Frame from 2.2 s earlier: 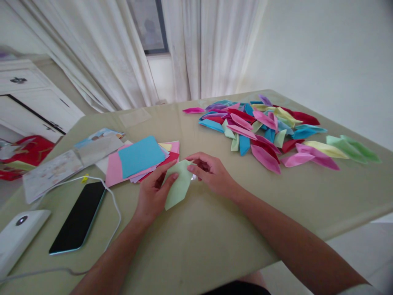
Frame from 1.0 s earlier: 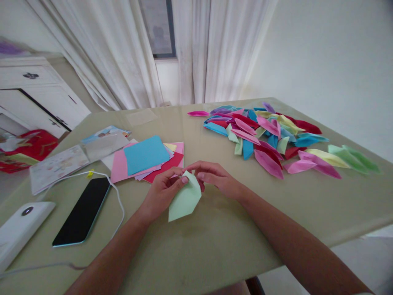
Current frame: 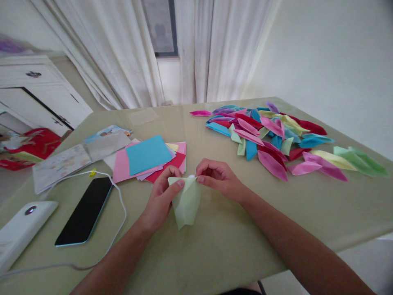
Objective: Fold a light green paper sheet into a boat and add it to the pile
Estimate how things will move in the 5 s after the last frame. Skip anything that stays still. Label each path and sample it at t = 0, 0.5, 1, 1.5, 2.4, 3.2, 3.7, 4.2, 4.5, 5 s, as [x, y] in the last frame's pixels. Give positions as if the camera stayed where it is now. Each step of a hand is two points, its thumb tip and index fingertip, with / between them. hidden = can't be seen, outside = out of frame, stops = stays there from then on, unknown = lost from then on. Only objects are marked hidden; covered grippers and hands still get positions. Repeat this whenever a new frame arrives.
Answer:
light green origami paper: [186, 201] [197, 210] [204, 200] [203, 201] [203, 202] [210, 205] [207, 202] [204, 207] [197, 207] [195, 208]
left hand: [183, 178]/[177, 181] [192, 180]/[188, 173] [189, 186]/[183, 174] [191, 191]/[190, 177] [184, 185]/[188, 176] [183, 187]/[180, 182] [185, 186]/[184, 179] [182, 182]/[183, 181] [180, 178]/[184, 173] [188, 180]/[189, 177]
right hand: [197, 180]/[198, 179] [198, 181]/[198, 179] [205, 165]/[206, 166] [204, 165]/[206, 166] [202, 169]/[203, 169] [205, 166]/[205, 167] [203, 169]/[204, 170] [203, 170]/[203, 170] [200, 173]/[201, 175] [198, 183]/[198, 181]

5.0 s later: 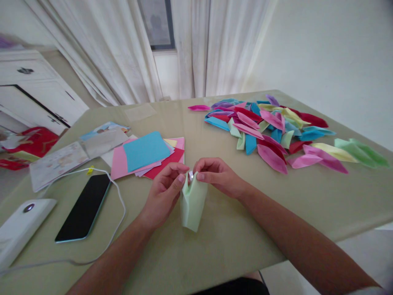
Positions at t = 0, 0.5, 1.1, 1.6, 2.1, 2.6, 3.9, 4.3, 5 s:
light green origami paper: [193, 202] [195, 201] [199, 196] [197, 187] [196, 185] [195, 185] [196, 170] [197, 170] [201, 163]
left hand: [186, 175]/[187, 172] [189, 176]/[189, 175] [191, 177]/[188, 175] [191, 177]/[188, 171] [191, 181]/[190, 178] [191, 181]/[194, 177] [195, 176]/[195, 174] [191, 171]/[194, 176] [194, 175]/[189, 159]
right hand: [196, 177]/[196, 176] [193, 181]/[194, 176] [195, 172]/[197, 170] [197, 174]/[199, 171] [198, 174]/[197, 170] [199, 173]/[199, 171] [205, 151]/[204, 152] [206, 150]/[206, 153] [213, 145]/[213, 154]

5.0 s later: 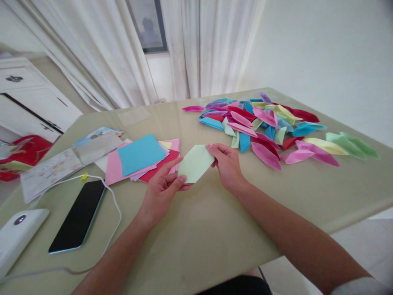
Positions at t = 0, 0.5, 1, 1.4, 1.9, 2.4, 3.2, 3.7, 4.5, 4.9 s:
light green origami paper: [195, 164] [194, 158] [186, 162] [186, 161] [181, 156] [182, 154] [181, 155] [183, 160] stops
left hand: [188, 176]/[184, 160] [178, 172]/[179, 169] [166, 165]/[168, 163] [172, 166]/[170, 166] [168, 163]/[167, 165] [161, 161]/[166, 166] [167, 164]/[168, 164] [174, 169]/[171, 167] [174, 174]/[178, 171] [173, 172]/[175, 169]
right hand: [207, 145]/[207, 154] [206, 146]/[203, 147] [201, 148]/[197, 148] [205, 143]/[201, 148] [200, 156]/[200, 146] [199, 151]/[201, 149] [197, 154]/[197, 155] [198, 158]/[196, 158] [198, 166]/[193, 166] [196, 164]/[194, 163]

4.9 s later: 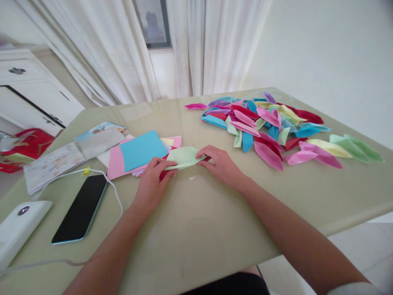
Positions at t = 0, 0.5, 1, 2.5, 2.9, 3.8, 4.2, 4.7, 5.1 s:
light green origami paper: [183, 158] [191, 162] [189, 161] [186, 161] [184, 158] [191, 166] [192, 163] [191, 168] [187, 162]
left hand: [175, 169]/[177, 166] [176, 164]/[177, 164] [177, 169]/[177, 170] [178, 173]/[181, 172] [178, 171]/[177, 171] [185, 176]/[182, 181] [184, 176]/[180, 161] [175, 178]/[181, 177] [169, 169]/[169, 165]
right hand: [198, 162]/[196, 161] [200, 154]/[202, 157] [202, 155]/[202, 158] [200, 164]/[198, 165] [198, 163]/[198, 165] [200, 160]/[204, 164] [203, 150]/[208, 161] [198, 157]/[200, 164] [200, 152]/[202, 161]

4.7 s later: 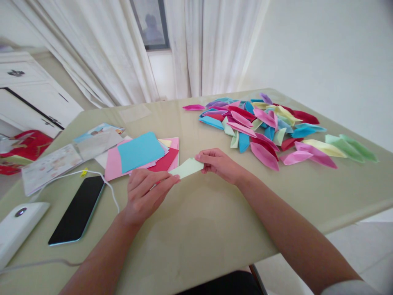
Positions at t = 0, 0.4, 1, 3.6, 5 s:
light green origami paper: [187, 169] [183, 163] [182, 157] [180, 162] [176, 159]
left hand: [172, 179]/[177, 178] [164, 170]/[165, 166] [171, 163]/[169, 159] unknown
right hand: [194, 158]/[196, 165] [196, 153]/[198, 162] [195, 156]/[195, 158] [196, 155]/[194, 154] [186, 166]/[183, 159]

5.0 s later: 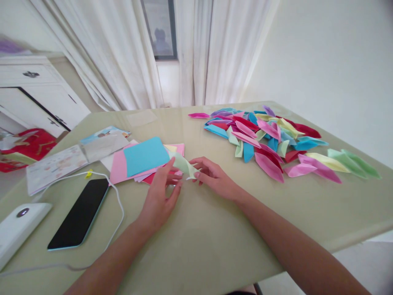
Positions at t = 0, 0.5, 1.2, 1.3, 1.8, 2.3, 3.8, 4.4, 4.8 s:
light green origami paper: [183, 166] [184, 169] [186, 162] [186, 164] [187, 168] [189, 173] stops
left hand: [179, 181]/[173, 158] [171, 174]/[170, 163] [171, 174]/[178, 171] [171, 175]/[178, 174] [174, 175]/[177, 168] [178, 177]/[179, 171] [174, 179]/[179, 176] [179, 181]/[182, 181] [179, 181]/[180, 178]
right hand: [193, 174]/[189, 166] [202, 164]/[197, 166] [202, 164]/[199, 164] [202, 164]/[199, 165] [201, 165]/[197, 168] [200, 168]/[203, 174] [200, 176]/[192, 175] [196, 181]/[197, 174] [198, 177]/[200, 176]

